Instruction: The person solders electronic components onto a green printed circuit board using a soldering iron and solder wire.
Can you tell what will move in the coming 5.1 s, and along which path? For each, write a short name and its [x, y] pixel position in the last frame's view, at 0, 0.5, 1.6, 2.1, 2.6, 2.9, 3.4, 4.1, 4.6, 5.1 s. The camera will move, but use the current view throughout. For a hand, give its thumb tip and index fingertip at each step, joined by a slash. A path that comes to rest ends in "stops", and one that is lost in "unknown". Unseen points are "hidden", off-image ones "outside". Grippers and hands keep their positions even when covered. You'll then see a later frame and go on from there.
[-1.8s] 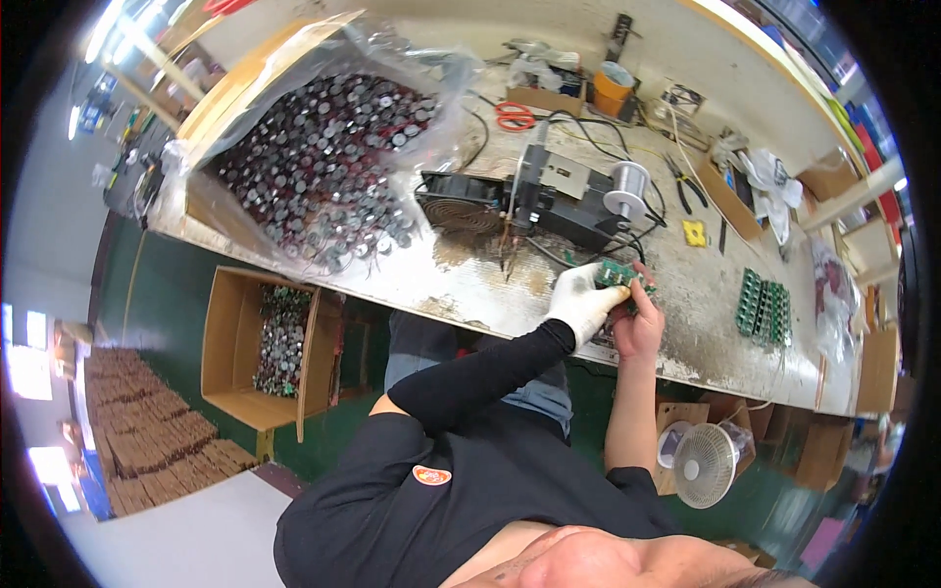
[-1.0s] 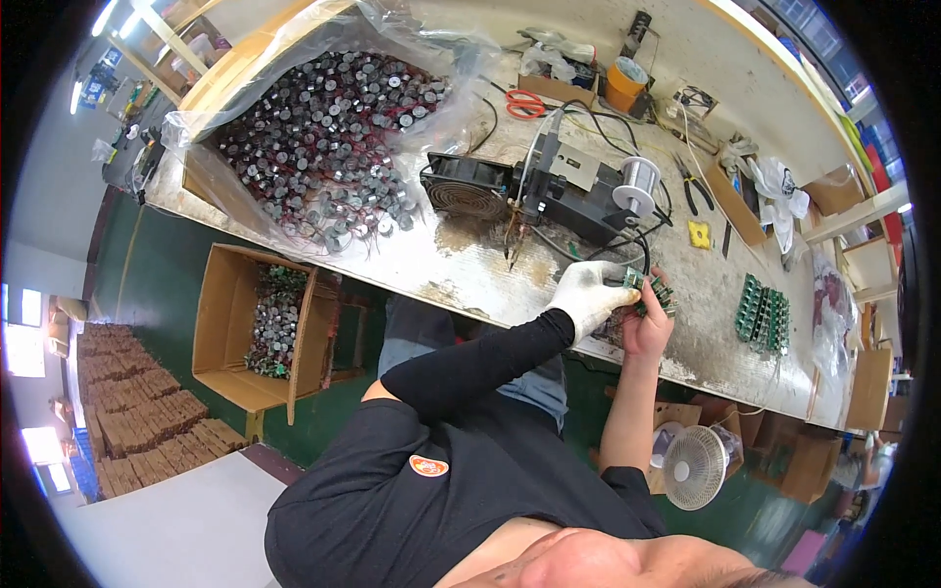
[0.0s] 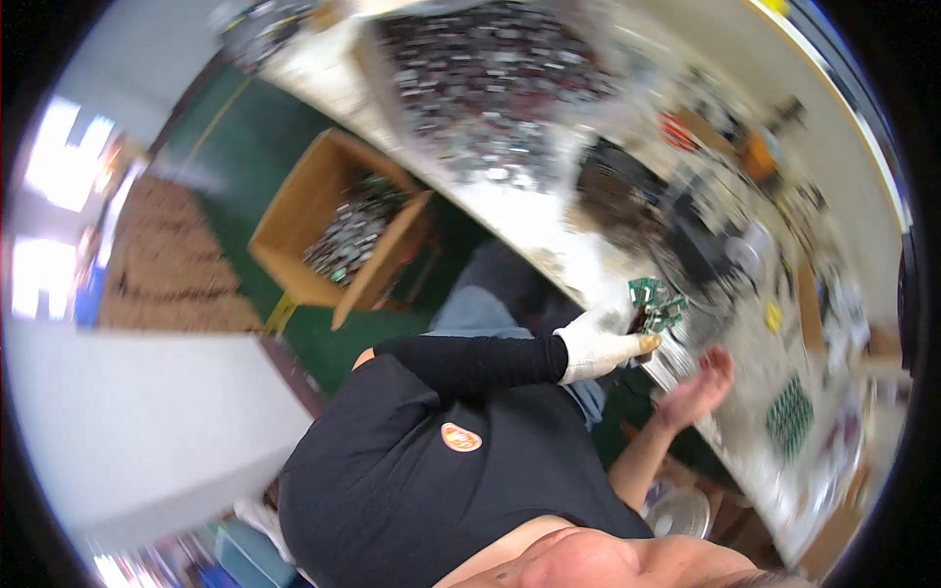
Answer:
green circuit board with wired silver discs: [654, 304] [320, 230] hidden hidden hidden hidden [328, 259] stops
stack of green circuit boards: [785, 416] [785, 416] [785, 416] [783, 394] [770, 383] [735, 364] [730, 378] stops
green circuit board strip: hidden hidden hidden hidden hidden hidden hidden [673, 331] [652, 339] [610, 314]
left hand: [656, 338]/[662, 316] [317, 221]/[326, 219] [471, 179]/[476, 166] [468, 133]/[458, 127] [485, 169]/[478, 143] [497, 174]/[493, 164] [510, 199]/[514, 191] [554, 226]/[554, 224] [586, 258]/[587, 261] [602, 270]/[597, 271]
right hand: [710, 369]/[726, 353] [698, 325]/[701, 315] [705, 369]/[712, 368] [773, 391]/[795, 409] [751, 391]/[780, 399] [712, 377]/[752, 379] [740, 382]/[752, 391] [661, 340]/[684, 324] [654, 326]/[668, 311] [618, 307]/[632, 288]

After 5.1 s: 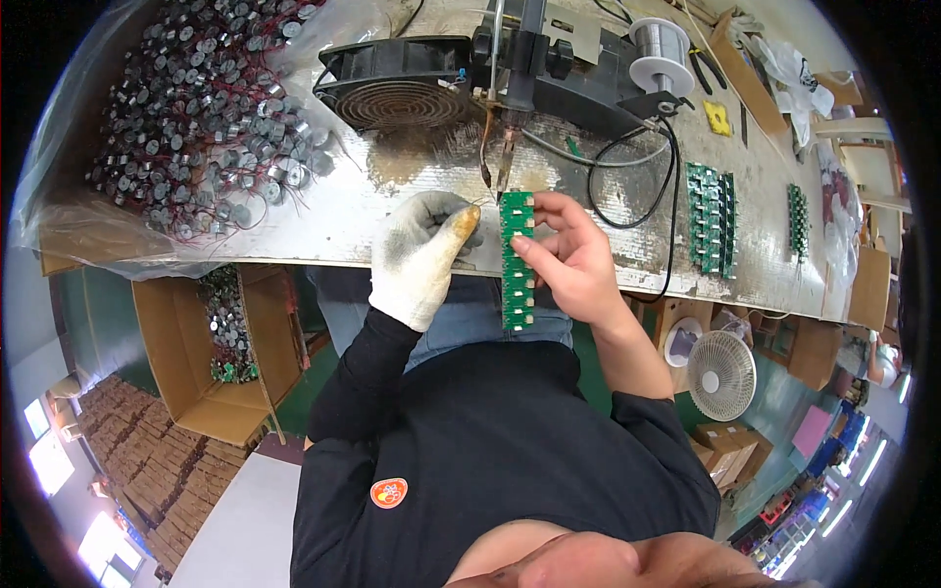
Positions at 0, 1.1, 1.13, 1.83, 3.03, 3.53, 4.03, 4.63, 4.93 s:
green circuit board strip: [518, 260] [511, 257] [512, 258] [510, 266] [509, 261] [508, 261] [508, 264] [553, 230] [535, 218]
left hand: [469, 214]/[465, 215] [476, 217]/[472, 218] [476, 218]/[473, 218] [478, 217]/[474, 215] [478, 212]/[479, 213] [478, 209]/[476, 208] [477, 210]/[478, 211] [405, 199]/[389, 175] [301, 177]/[288, 169]
right hand: [522, 245]/[524, 205] [515, 247]/[524, 204] [516, 247]/[525, 205] [514, 253]/[522, 212] [512, 250]/[523, 211] [511, 247]/[521, 208] [512, 251]/[522, 212] [557, 207]/[561, 173] [537, 221]/[557, 166]

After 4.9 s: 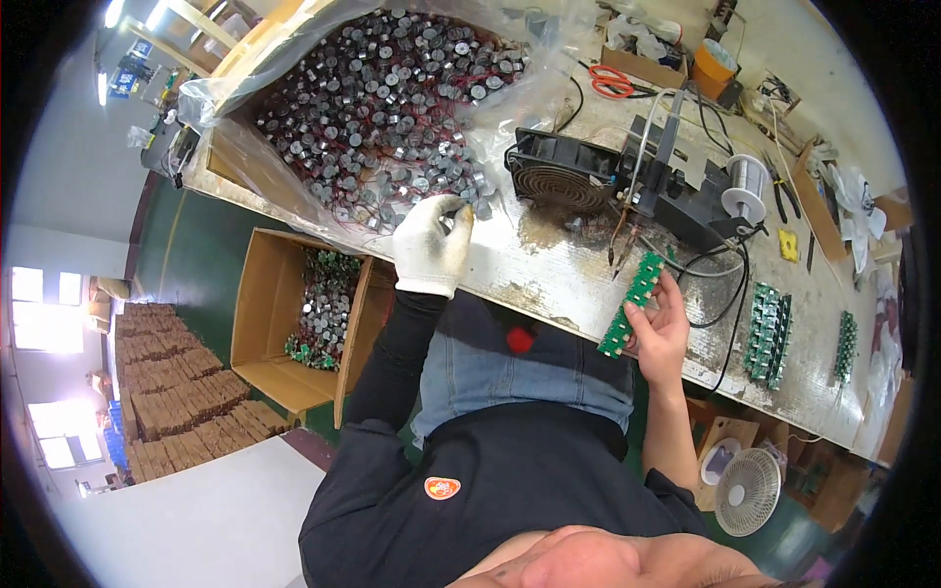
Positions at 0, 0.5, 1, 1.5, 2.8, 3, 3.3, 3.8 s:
green circuit board strip: [631, 304] [630, 303] [636, 299] [633, 307] [607, 317] stops
left hand: [467, 214]/[458, 204] [488, 187]/[476, 177] [468, 230]/[468, 222] [482, 229]/[475, 224] [586, 283]/[586, 287] stops
right hand: [632, 306]/[656, 267] [630, 305]/[654, 266] [634, 301]/[658, 263] [633, 307]/[658, 270] [608, 327]/[629, 279] [608, 326]/[630, 276] unknown

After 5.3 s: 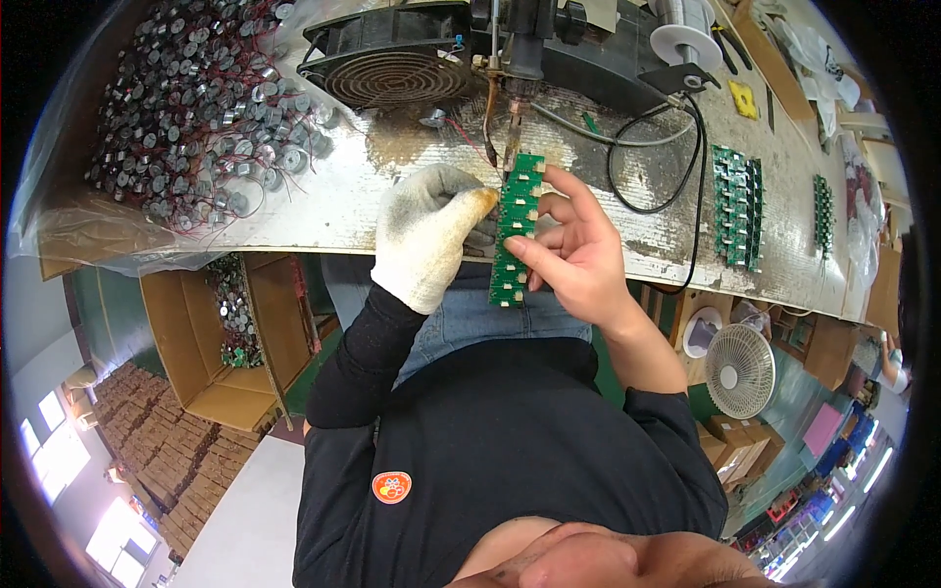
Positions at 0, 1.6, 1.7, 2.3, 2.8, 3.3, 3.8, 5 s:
green circuit board strip: [516, 229] [531, 212] [531, 211] [529, 207] [517, 206] [520, 211] [519, 200] [520, 207]
left hand: [485, 193]/[491, 195] [318, 154]/[316, 134] [317, 150]/[315, 133] [331, 167]/[334, 152] [450, 212]/[451, 206] [487, 205]/[485, 210] [484, 194]/[482, 197] [489, 193]/[486, 200]
right hand: [519, 246]/[538, 168] [532, 222]/[556, 157] [531, 223]/[555, 157] [525, 235]/[557, 154] [522, 240]/[537, 170] [521, 249]/[540, 171] [519, 240]/[545, 161] [519, 245]/[543, 168]

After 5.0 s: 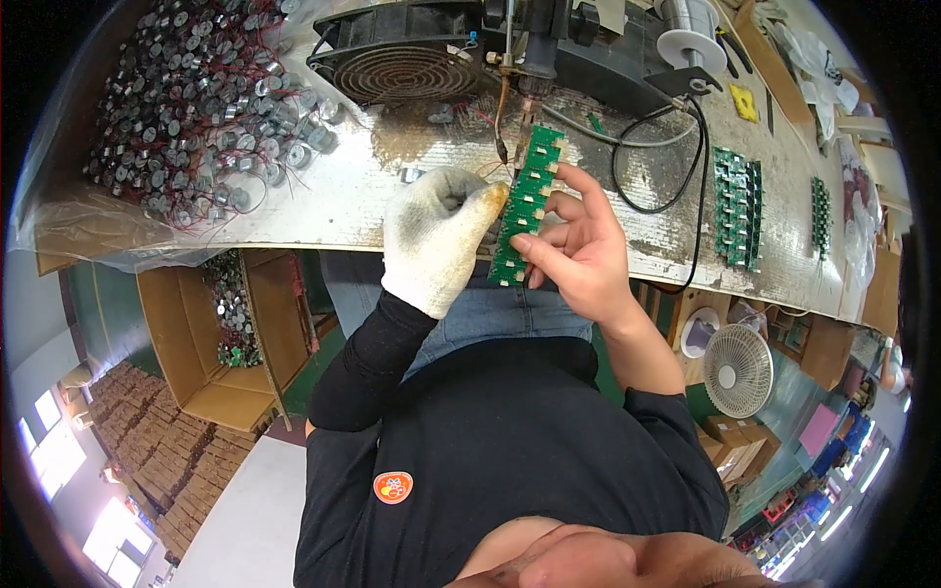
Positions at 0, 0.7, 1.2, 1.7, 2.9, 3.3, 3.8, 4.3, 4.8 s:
green circuit board strip: [525, 206] [526, 208] [521, 205] [544, 193] [538, 183] [535, 187] [536, 190] [531, 190] [524, 193]
silver disc component with wires: [410, 173] [411, 175] [407, 171] [438, 138] [434, 135] [429, 135] stops
left hand: [495, 190]/[491, 198] [495, 187]/[482, 193] [494, 186]/[482, 186] [305, 182]/[284, 172] [268, 109]/[259, 109] [313, 166]/[331, 164] [372, 179]/[364, 157] [405, 174]/[402, 149] [476, 195]/[478, 194]
right hand: [524, 244]/[547, 167] [524, 246]/[549, 169] [521, 244]/[546, 169] [542, 219]/[564, 158] [537, 212]/[560, 153] [534, 216]/[555, 155] [534, 222]/[555, 163] [534, 222]/[552, 160] [525, 239]/[544, 162]

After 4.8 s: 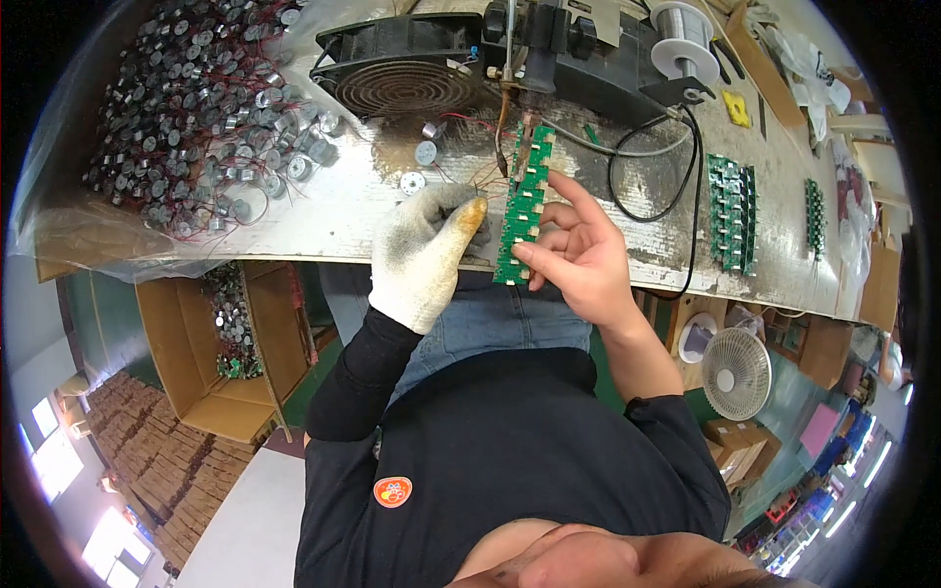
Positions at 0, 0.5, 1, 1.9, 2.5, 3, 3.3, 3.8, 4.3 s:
green circuit board strip: [523, 204] [529, 197] [533, 191] [527, 199] [528, 198] [528, 202] [526, 197] [543, 183] [544, 180]
silver disc component with wires: [434, 129] [437, 125] [444, 121] [444, 124] [445, 123] [446, 124] [434, 124] [452, 125] [453, 122]
silver disc component with wires: [413, 182] [413, 180] [418, 179] [427, 177] [426, 175] [429, 176] [418, 176] [438, 173] [438, 168]
left hand: [477, 207]/[479, 207] [484, 205]/[488, 205] [482, 199]/[490, 199] [483, 206]/[483, 209] [490, 209]/[493, 215] [493, 214]/[494, 217] [479, 224]/[466, 207] [285, 178]/[263, 165] [295, 152]/[299, 131]
right hand: [526, 250]/[543, 174] [527, 244]/[545, 180] [528, 238]/[549, 175] [525, 245]/[542, 184] [526, 246]/[544, 183] [525, 247]/[543, 187] [521, 242]/[541, 181] [535, 220]/[557, 166] [533, 219]/[558, 164]

